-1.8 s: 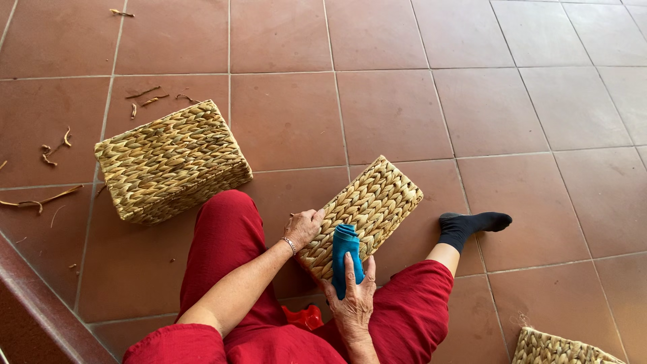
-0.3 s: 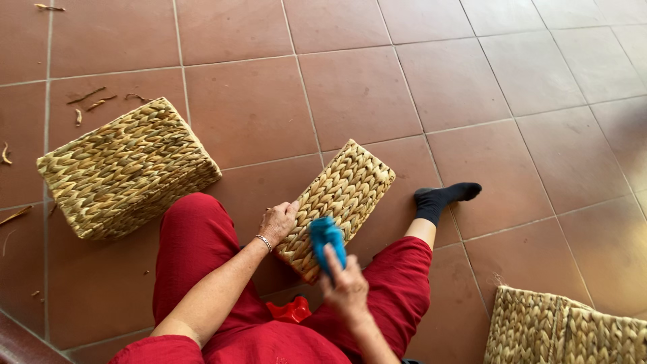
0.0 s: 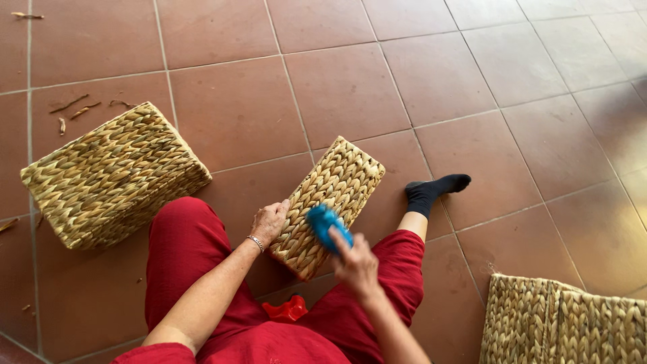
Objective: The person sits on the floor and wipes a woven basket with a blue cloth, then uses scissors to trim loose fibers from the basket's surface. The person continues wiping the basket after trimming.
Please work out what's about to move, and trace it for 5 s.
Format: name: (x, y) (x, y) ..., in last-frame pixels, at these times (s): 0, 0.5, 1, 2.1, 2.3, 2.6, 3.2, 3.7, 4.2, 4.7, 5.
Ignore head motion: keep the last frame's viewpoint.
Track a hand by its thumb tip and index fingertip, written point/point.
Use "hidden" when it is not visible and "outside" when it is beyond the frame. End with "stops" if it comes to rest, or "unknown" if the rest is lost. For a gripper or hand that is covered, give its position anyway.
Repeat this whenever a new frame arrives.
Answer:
small woven basket with handle cutouts: (327, 205) (349, 185) (354, 166) (381, 146) (374, 144) (380, 148) (387, 146) (389, 150) (394, 147) (397, 147) (400, 146)
blue cloth: (329, 229) (356, 190) (429, 145) (461, 152) (381, 143) (416, 81) (386, 153) (412, 90) (400, 112) (387, 129) (398, 129)
left hand: (287, 201)/(284, 212) (311, 179)/(306, 192) (361, 110)/(352, 122) (348, 143)/(355, 149) (338, 135)/(348, 148) (344, 137)/(355, 151) (348, 133)/(359, 153) (352, 132)/(364, 151) (356, 131)/(368, 151) (344, 124)/(364, 147) (354, 127)/(371, 149)
right hand: (338, 252)/(332, 228) (359, 222)/(357, 194) (423, 154)/(438, 136) (441, 182)/(465, 152) (382, 177)/(386, 144) (417, 108)/(420, 81) (403, 189)/(396, 155) (411, 121)/(416, 90) (417, 138)/(412, 108) (397, 165)/(392, 131) (415, 158)/(410, 125)

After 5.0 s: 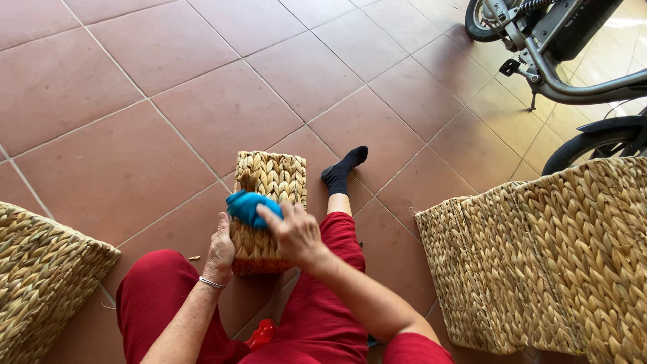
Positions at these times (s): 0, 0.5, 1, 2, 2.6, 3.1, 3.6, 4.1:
small woven basket with handle cutouts: (269, 210) (272, 210) (279, 203) (220, 192) (200, 195) (201, 199) (200, 201) (237, 193)
blue cloth: (253, 210) (265, 190) (298, 149) (313, 187) (287, 210) (213, 182) (297, 218) (328, 204)
left hand: (218, 214)/(245, 222) (223, 213)/(249, 221) (241, 212)/(261, 221) (141, 201)/(150, 201) (116, 194)/(115, 218) (116, 203)/(114, 226) (104, 178)/(122, 191) (120, 185)/(158, 183)
right hand: (279, 226)/(261, 205) (280, 217)/(269, 192) (318, 168)/(304, 146) (315, 195)/(320, 176) (282, 223)/(292, 204) (223, 216)/(223, 184) (292, 205)/(289, 200) (329, 200)/(333, 185)

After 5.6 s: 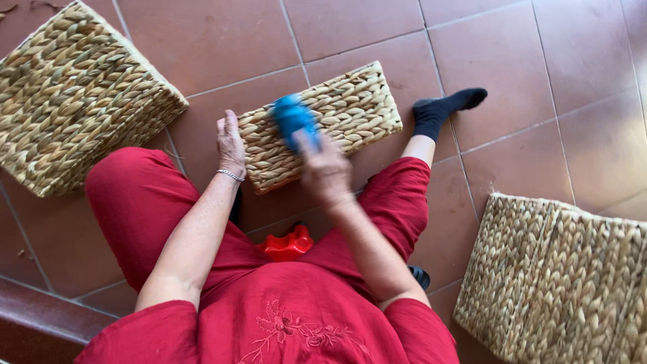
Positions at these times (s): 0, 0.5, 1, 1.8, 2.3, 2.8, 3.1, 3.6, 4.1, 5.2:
small woven basket with handle cutouts: (317, 125) (333, 117) (326, 118) (320, 127) (300, 131) (299, 128) (299, 133) (337, 158) (346, 155) (316, 143)
blue cloth: (295, 123) (268, 136) (397, 96) (364, 109) (375, 110) (266, 172) (375, 133) (434, 134) (330, 152) (357, 180)
left hand: (226, 111)/(239, 120) (242, 100)/(250, 108) (245, 99)/(252, 105) (250, 140)/(241, 130) (231, 149)/(226, 137) (219, 149)/(218, 139) (235, 132)/(214, 124) (315, 183)/(283, 138) (307, 191)/(280, 140) (265, 133)/(274, 139)
right hand: (316, 158)/(303, 134) (288, 167)/(277, 142) (382, 118)/(397, 95) (356, 137)/(365, 111) (373, 138)/(378, 117) (289, 203)/(273, 184) (371, 158)/(381, 136) (424, 146)/(442, 131) (344, 181)/(337, 162) (351, 190)/(364, 176)

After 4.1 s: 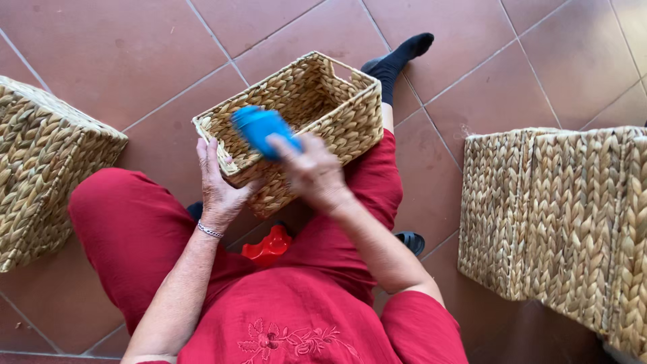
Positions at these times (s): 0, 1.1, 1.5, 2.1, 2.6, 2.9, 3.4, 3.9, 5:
small woven basket with handle cutouts: (291, 129) (258, 127) (255, 126) (257, 126) (256, 125) (248, 125) (251, 125) (248, 119) (264, 104)
blue cloth: (265, 131) (318, 153) (244, 178) (211, 59) (222, 65) (284, 52) (332, 152) (308, 167) (249, 208)
left hand: (263, 179)/(212, 135) (197, 132)/(213, 136) (186, 134)/(217, 136) (219, 145)/(214, 135) (216, 143)/(206, 132) (207, 141)/(203, 133) (199, 137)/(201, 131) (212, 130)/(207, 122) (248, 156)/(247, 151)
right hand: (293, 158)/(274, 139) (315, 165)/(324, 147) (253, 198)/(248, 171) (232, 85)/(221, 59) (232, 93)/(227, 66) (289, 64)/(290, 44) (327, 163)/(338, 159) (314, 177)/(316, 160) (250, 189)/(252, 183)

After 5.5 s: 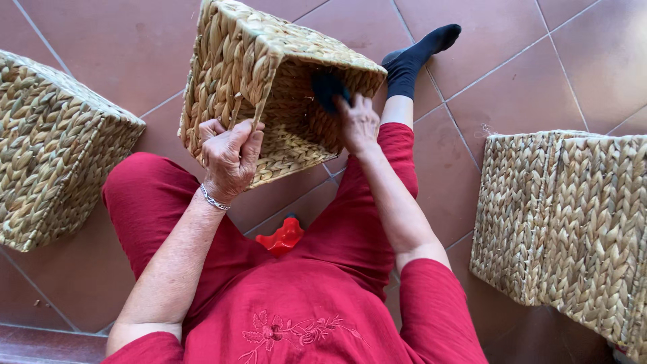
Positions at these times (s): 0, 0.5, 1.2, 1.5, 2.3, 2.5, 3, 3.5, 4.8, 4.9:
small woven basket with handle cutouts: (276, 89) (276, 83) (273, 88) (273, 86) (277, 97) (276, 93) (277, 91) (292, 99) (289, 113) (290, 111)
blue cloth: (330, 91) (310, 135) (295, 123) (288, 180) (359, 87) (326, 99) (302, 149) (318, 155) (301, 144) (291, 156)
left hand: (259, 132)/(260, 127) (259, 121)/(257, 111) (285, 141)/(269, 104) (285, 140)/(255, 95) (289, 140)/(269, 102) (293, 137)/(271, 97) (292, 129)/(267, 87) (300, 130)/(294, 94) (281, 141)/(275, 103) (289, 139)/(280, 100)
right hand: (345, 115)/(336, 93) (317, 146)/(310, 133) (299, 89)/(294, 71) (266, 145)/(261, 133) (362, 58)/(351, 55) (326, 69)/(304, 67) (286, 124)/(281, 114) (303, 143)/(296, 131) (305, 152)/(308, 141) (288, 158)/(288, 142)

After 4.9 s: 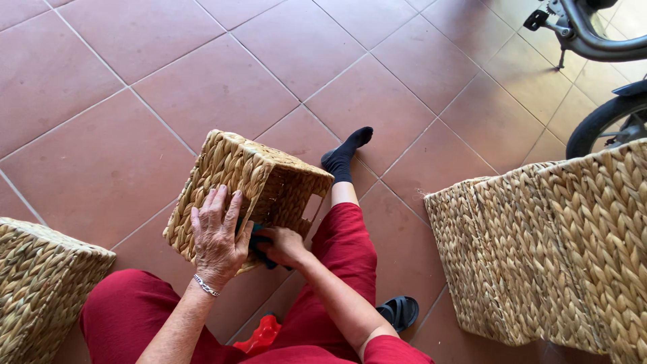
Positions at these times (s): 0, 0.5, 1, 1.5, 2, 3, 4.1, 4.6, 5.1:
small woven basket with handle cutouts: (249, 200) (239, 200) (233, 197) (218, 198) (208, 201) (262, 219) (253, 207) (244, 210) (250, 202)
blue cloth: (261, 246) (274, 235) (237, 262) (294, 223) (301, 213) (314, 176) (255, 181) (279, 155) (207, 273)
left hand: (251, 224)/(238, 193) (233, 217)/(213, 187) (229, 211)/(208, 185) (192, 209)/(165, 186) (186, 242)/(133, 240) (234, 261)/(234, 257) (192, 225)/(195, 245) stops
right hand: (257, 248)/(256, 234) (278, 243)/(277, 230) (237, 267)/(231, 249) (299, 231)/(298, 219) (299, 206)/(302, 197) (317, 199)/(319, 182) (260, 213)/(257, 186) (289, 178)/(287, 157) (244, 284)/(221, 273)

